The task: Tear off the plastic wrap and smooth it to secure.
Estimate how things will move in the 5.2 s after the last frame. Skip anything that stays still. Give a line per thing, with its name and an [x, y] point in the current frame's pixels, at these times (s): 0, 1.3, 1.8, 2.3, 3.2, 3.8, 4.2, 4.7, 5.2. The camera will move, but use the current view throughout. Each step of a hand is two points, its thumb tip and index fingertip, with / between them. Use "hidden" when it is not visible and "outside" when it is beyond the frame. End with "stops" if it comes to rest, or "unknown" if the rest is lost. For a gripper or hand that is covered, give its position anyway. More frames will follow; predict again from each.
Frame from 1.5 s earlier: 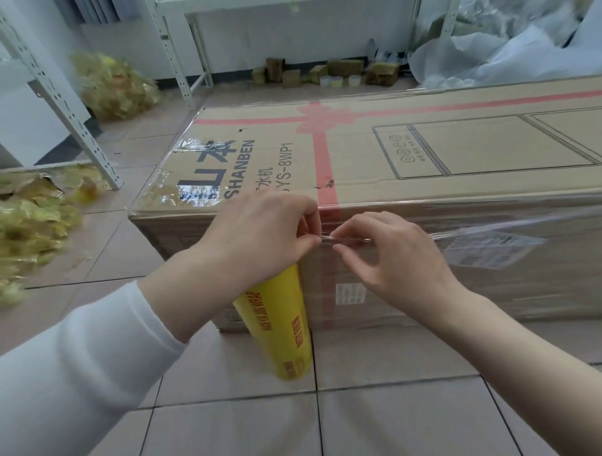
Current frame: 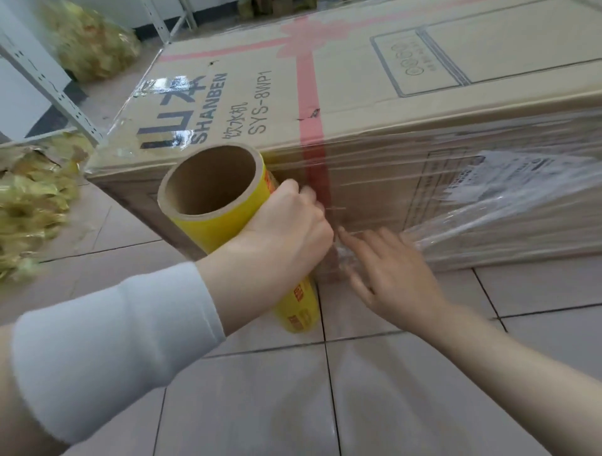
clear plastic wrap sheet: [395, 230] [392, 279] [434, 286] [482, 252] [466, 256] [425, 280] [422, 290] [424, 281] [425, 294]
left hand: [323, 220]/[319, 216] [313, 309]/[313, 291] [386, 314]/[379, 295] [456, 298]/[421, 271] [428, 261]/[426, 257] [410, 275]/[411, 265] [410, 250]/[408, 251] [385, 231]/[385, 248] [408, 250]/[398, 254]
right hand: [346, 264]/[344, 235] [377, 307]/[374, 315] [382, 347]/[365, 340] [487, 352]/[484, 345] [433, 299]/[426, 300] [408, 294]/[400, 302] [381, 316]/[378, 323] [391, 332]/[394, 330] [393, 341]/[386, 338]

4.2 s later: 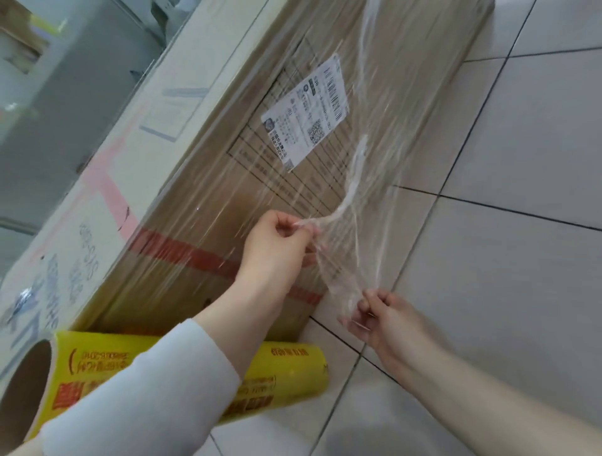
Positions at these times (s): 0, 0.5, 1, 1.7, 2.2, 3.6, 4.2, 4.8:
clear plastic wrap sheet: [356, 240] [342, 234] [350, 242] [353, 231] [328, 224] [281, 221] [265, 208] [275, 201]
left hand: [310, 224]/[307, 227] [263, 234]/[279, 245] [287, 230]/[285, 240] [285, 208]/[279, 223] [190, 193]/[180, 230] [118, 175]/[105, 202] [148, 189]/[121, 205] [150, 187]/[155, 185]
right hand: [363, 289]/[363, 297] [382, 292]/[376, 289] [388, 297]/[376, 302] [394, 299]/[390, 327] [386, 301]/[377, 328] [363, 291]/[350, 318] [326, 273]/[313, 289] [320, 277]/[328, 282]

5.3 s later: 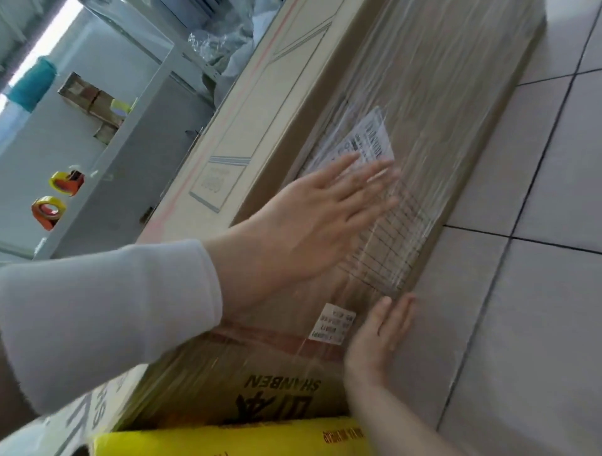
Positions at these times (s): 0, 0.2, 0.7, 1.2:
clear plastic wrap sheet: [353, 254] [339, 253] [336, 244] [349, 222]
left hand: [359, 230]/[387, 182] [344, 229]/[375, 173] [402, 155]/[424, 110] [437, 110]/[458, 72]
right hand: [386, 293]/[412, 289] [347, 281]/[380, 277] [374, 245]/[405, 239] [405, 192]/[433, 189]

